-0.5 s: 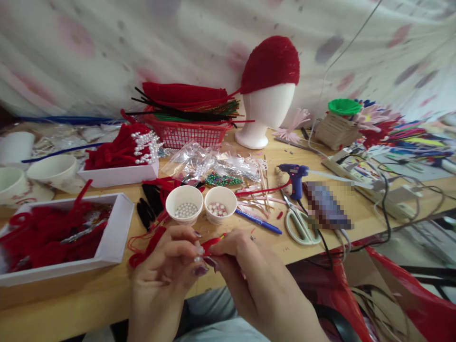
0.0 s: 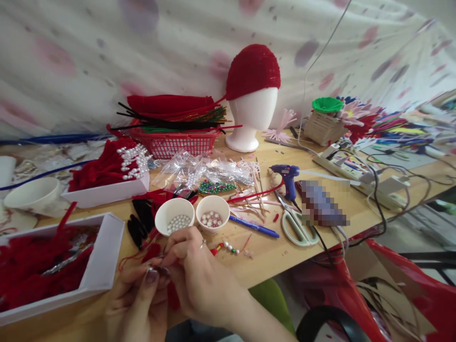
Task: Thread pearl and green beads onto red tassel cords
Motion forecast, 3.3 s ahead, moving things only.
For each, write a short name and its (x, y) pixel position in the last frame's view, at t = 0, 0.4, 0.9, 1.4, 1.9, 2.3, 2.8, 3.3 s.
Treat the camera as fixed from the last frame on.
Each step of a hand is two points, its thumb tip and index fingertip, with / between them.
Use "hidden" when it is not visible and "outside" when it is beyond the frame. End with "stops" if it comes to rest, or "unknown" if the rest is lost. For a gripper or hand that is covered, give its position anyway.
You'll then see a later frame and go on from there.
red tassel with cord: (172, 290) (183, 291) (219, 290) (196, 298) (180, 284) (185, 302) (184, 304) (186, 306)
white pearl bead: (183, 279) (181, 278) (178, 278) (176, 257) (146, 246) (173, 255) (171, 257) (173, 259)
thin wooden toothpick: hidden hidden (263, 209) (285, 213) (278, 197) (189, 258) hidden hidden
right hand: (172, 263)/(161, 269) (187, 288)/(172, 279) (265, 216)/(266, 219) (291, 225)/(293, 233) (284, 196)/(281, 203) (196, 270)/(188, 262) (191, 268)/(184, 276) (193, 268)/(187, 278)

